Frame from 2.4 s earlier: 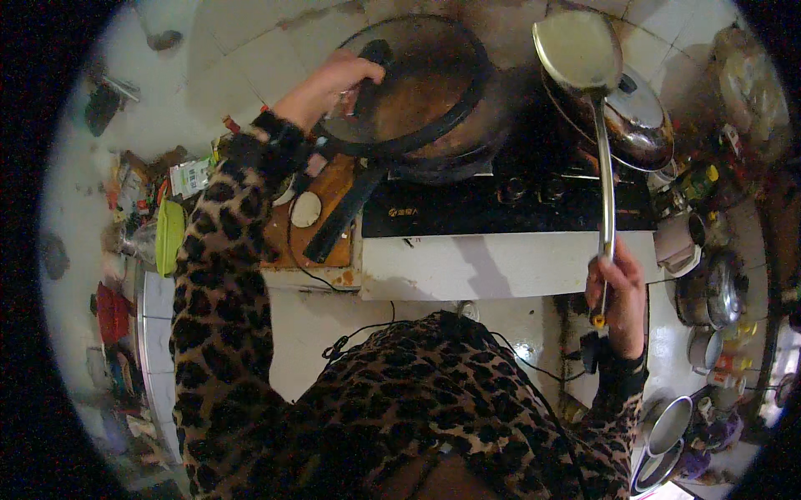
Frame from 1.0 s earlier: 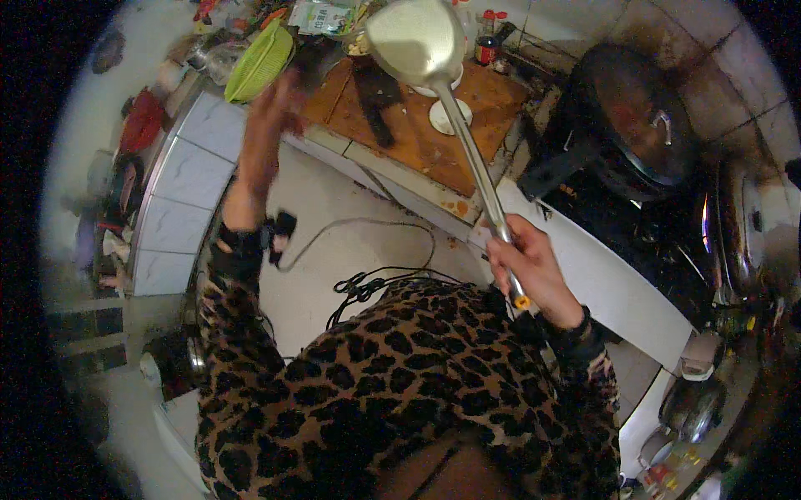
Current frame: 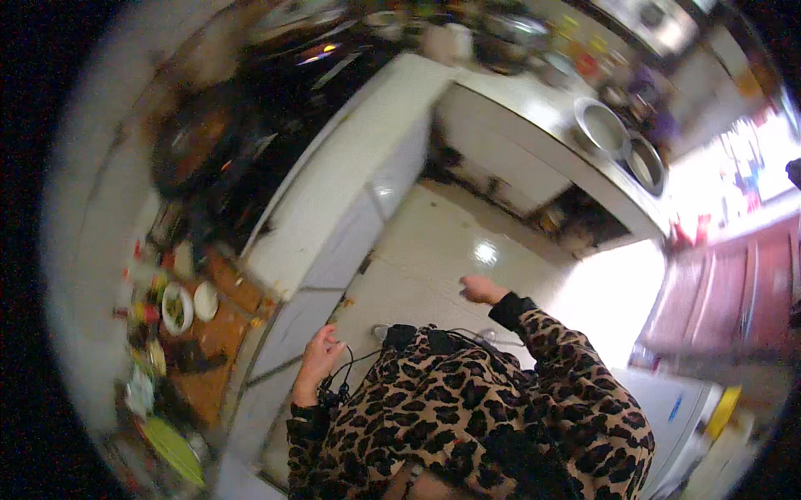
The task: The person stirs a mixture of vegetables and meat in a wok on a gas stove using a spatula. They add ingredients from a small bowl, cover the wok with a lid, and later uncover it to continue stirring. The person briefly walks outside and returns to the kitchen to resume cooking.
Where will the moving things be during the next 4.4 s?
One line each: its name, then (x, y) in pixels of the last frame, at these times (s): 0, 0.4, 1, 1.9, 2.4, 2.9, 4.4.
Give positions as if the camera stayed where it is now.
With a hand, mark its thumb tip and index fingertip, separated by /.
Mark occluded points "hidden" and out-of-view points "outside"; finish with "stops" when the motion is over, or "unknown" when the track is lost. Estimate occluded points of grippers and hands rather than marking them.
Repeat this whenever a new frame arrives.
left hand: (343, 346)/(332, 330) (558, 317)/(554, 299) (674, 245)/(668, 246) (713, 224)/(709, 224) (715, 172)/(711, 173) (714, 145)/(711, 145) (694, 111)/(693, 112)
right hand: (461, 300)/(460, 290) (583, 348)/(584, 346) (641, 360)/(638, 361) (706, 290)/(703, 291) (705, 268)/(704, 268) (706, 217)/(705, 217) (720, 156)/(720, 157)

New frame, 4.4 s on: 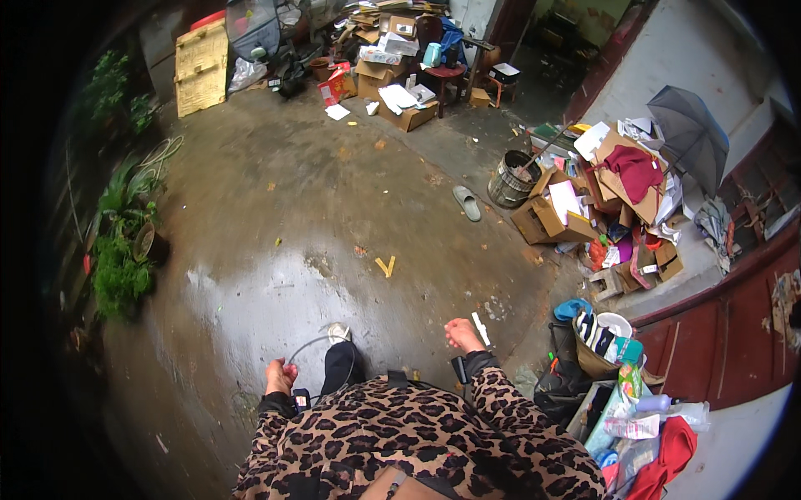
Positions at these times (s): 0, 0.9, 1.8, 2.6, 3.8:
left hand: (278, 358)/(281, 358) (301, 168)/(302, 170) (338, 119)/(339, 121) (340, 122)/(339, 123) (336, 126)/(335, 128)
right hand: (448, 328)/(449, 331) (443, 220)/(442, 223) (416, 173)/(413, 174) (403, 168)/(401, 170) (390, 178)/(386, 178)

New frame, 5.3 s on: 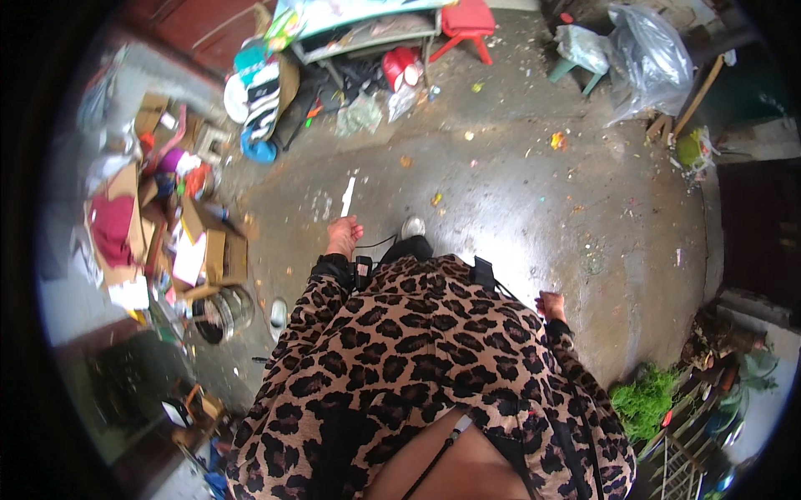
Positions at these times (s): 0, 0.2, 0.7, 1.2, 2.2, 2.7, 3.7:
left hand: (355, 217)/(351, 217) (401, 144)/(396, 145) (480, 45)/(476, 47) outside outside outside outside
right hand: (540, 292)/(538, 294) (557, 269)/(554, 271) (589, 165)/(586, 169) (600, 27)/(597, 30) outside outside outside

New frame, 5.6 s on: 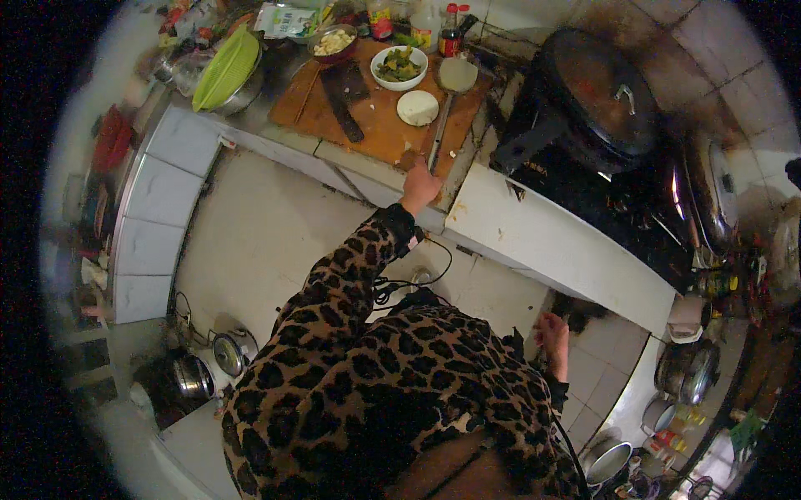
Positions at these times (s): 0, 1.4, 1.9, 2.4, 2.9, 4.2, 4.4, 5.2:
glass wok lid with black rim and handle: (601, 90) (604, 90) (649, 54) (471, 7) (266, 134) (282, 168) (284, 168) (291, 181)
long metal spatula: (446, 110) (718, 257) (743, 215) (694, 128) (647, 114) (678, 154) (672, 167) (650, 137)
left hand: (437, 173)/(424, 160) (607, 85)/(593, 78) (634, 16)/(626, 21) outside (249, 195)/(245, 178) (278, 228)/(270, 211) (279, 228)/(269, 213) (287, 234)/(278, 220)
right hand: (542, 318)/(541, 317) (665, 311)/(665, 318) (703, 287)/(702, 287) (733, 166)/(734, 166) (688, 143)/(690, 143) (742, 222)/(730, 195) (724, 223)/(712, 199) (694, 189)/(679, 162)

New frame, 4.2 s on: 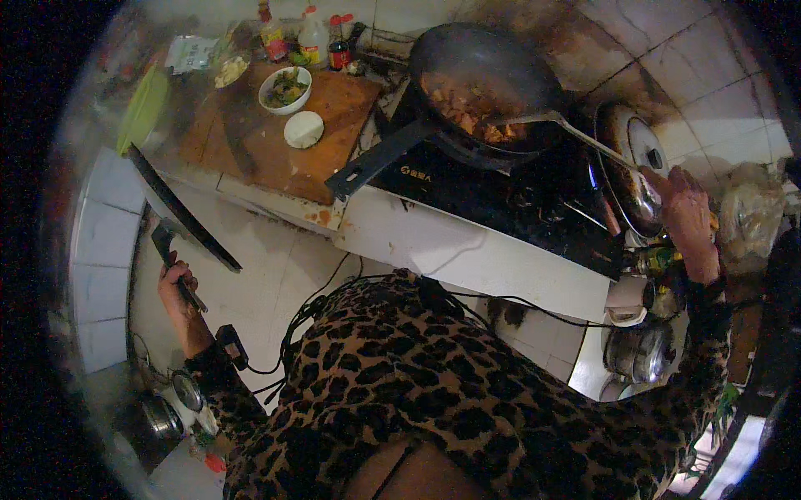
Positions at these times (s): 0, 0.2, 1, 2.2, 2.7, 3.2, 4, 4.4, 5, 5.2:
glass wok lid with black rim and handle: (182, 210) (183, 210) (189, 221) (191, 223) (195, 229) (197, 235) (197, 235) (203, 224) stops
long metal spatula: (576, 132) (569, 149) (539, 119) (543, 119) (528, 131) (520, 116) (534, 126) (545, 146) (550, 137) (556, 134)
left hand: (181, 268)/(176, 252) (182, 268)/(176, 253) (188, 272)/(183, 260) (190, 277)/(184, 264) (193, 282)/(187, 270) (192, 283)/(189, 275) (195, 281)/(191, 273) (197, 273)/(193, 263) stops
right hand: (670, 200)/(651, 171) (645, 203)/(626, 178) (602, 169)/(578, 141) (607, 170)/(588, 148) (606, 201)/(583, 174) (580, 166)/(566, 148) (558, 174)/(549, 148) (592, 211)/(576, 180) (606, 195)/(582, 164) (617, 206)/(595, 173)

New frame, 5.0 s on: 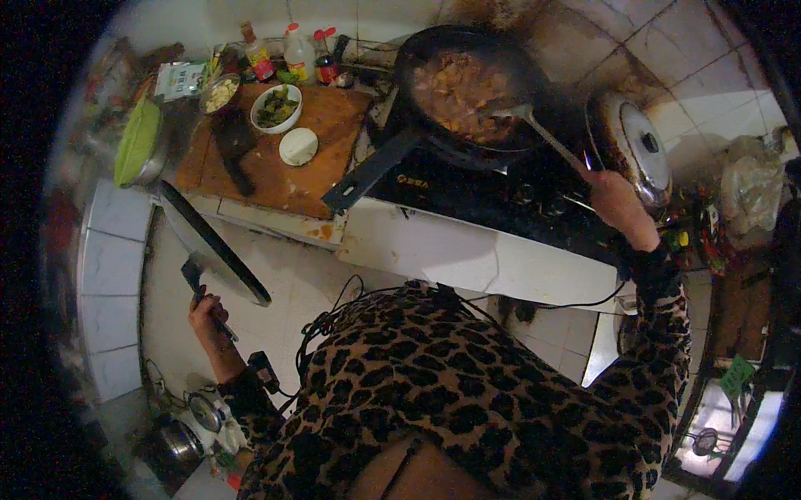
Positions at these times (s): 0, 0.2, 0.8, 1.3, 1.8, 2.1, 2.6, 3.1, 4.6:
long metal spatula: (546, 135) (551, 133) (515, 81) (539, 136) (563, 126) (523, 129) (532, 113) (558, 140) (511, 93)
right hand: (605, 189)/(579, 160) (616, 199)/(592, 168) (556, 135)/(540, 109) (595, 194)/(574, 165) (610, 186)/(590, 160) (577, 186)/(558, 158) (571, 169)/(555, 145) (615, 198)/(612, 187) (578, 140)/(566, 122)

